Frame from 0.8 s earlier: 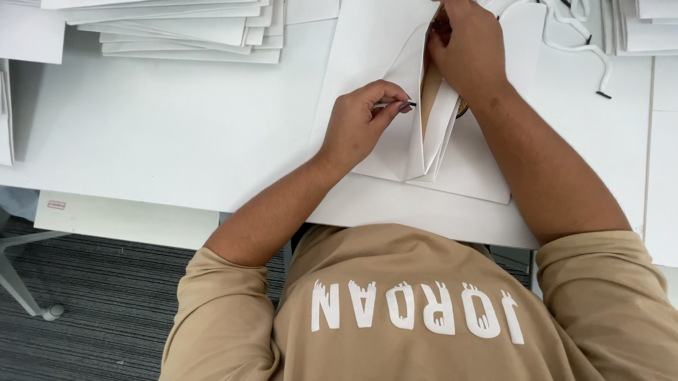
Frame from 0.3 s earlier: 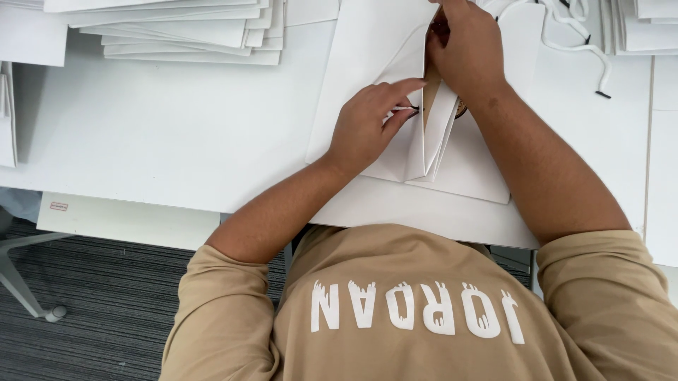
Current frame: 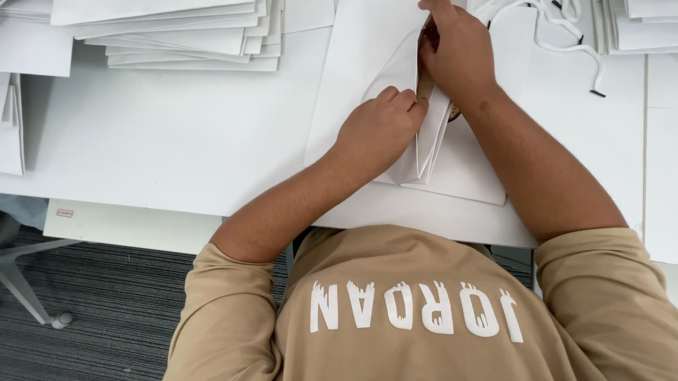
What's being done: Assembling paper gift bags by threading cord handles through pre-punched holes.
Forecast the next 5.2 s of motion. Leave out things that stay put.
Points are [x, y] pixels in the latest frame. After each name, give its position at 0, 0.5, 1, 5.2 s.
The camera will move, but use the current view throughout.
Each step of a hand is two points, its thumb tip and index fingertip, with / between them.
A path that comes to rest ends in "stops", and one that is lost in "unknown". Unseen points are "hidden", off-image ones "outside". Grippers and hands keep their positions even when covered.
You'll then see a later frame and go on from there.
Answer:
white cord handle with black tips: [375, 80] [379, 98] [382, 115] hidden
left hand: [405, 121]/[421, 105] [435, 86]/[426, 85] [381, 110]/[374, 111] [180, 4]/outside
right hand: [427, 37]/[425, 4] [417, 37]/[423, 15] [428, 40]/[428, 20] [489, 18]/outside

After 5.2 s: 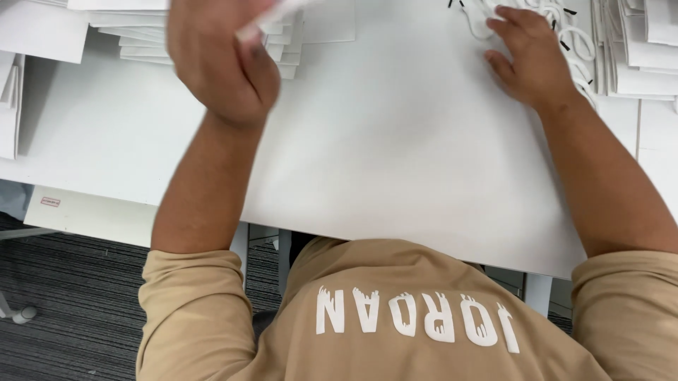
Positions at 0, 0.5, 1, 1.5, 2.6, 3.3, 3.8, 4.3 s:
white paper gift bag with round logo: [280, 13] [402, 106] [411, 129] [408, 114] [416, 117] [412, 114] [422, 105] [429, 104]
white cord handle with black tips: hidden [553, 40] [387, 81] [310, 69] [335, 109] [337, 108] [429, 37] [535, 43]
left hand: [242, 9]/outside [325, 188]/[330, 168] [400, 88]/[395, 56] [280, 40]/[284, 75] [380, 69]/[384, 56] [401, 72]/[400, 51] [403, 93]/[401, 41] [406, 96]/[397, 42]
right hand: [499, 51]/[502, 26] [561, 11]/[550, 17] [409, 74]/[410, 63] [365, 117]/[377, 71] [430, 94]/[420, 64] [416, 54]/[414, 51] [488, 22]/[482, 17] [639, 56]/[637, 53]

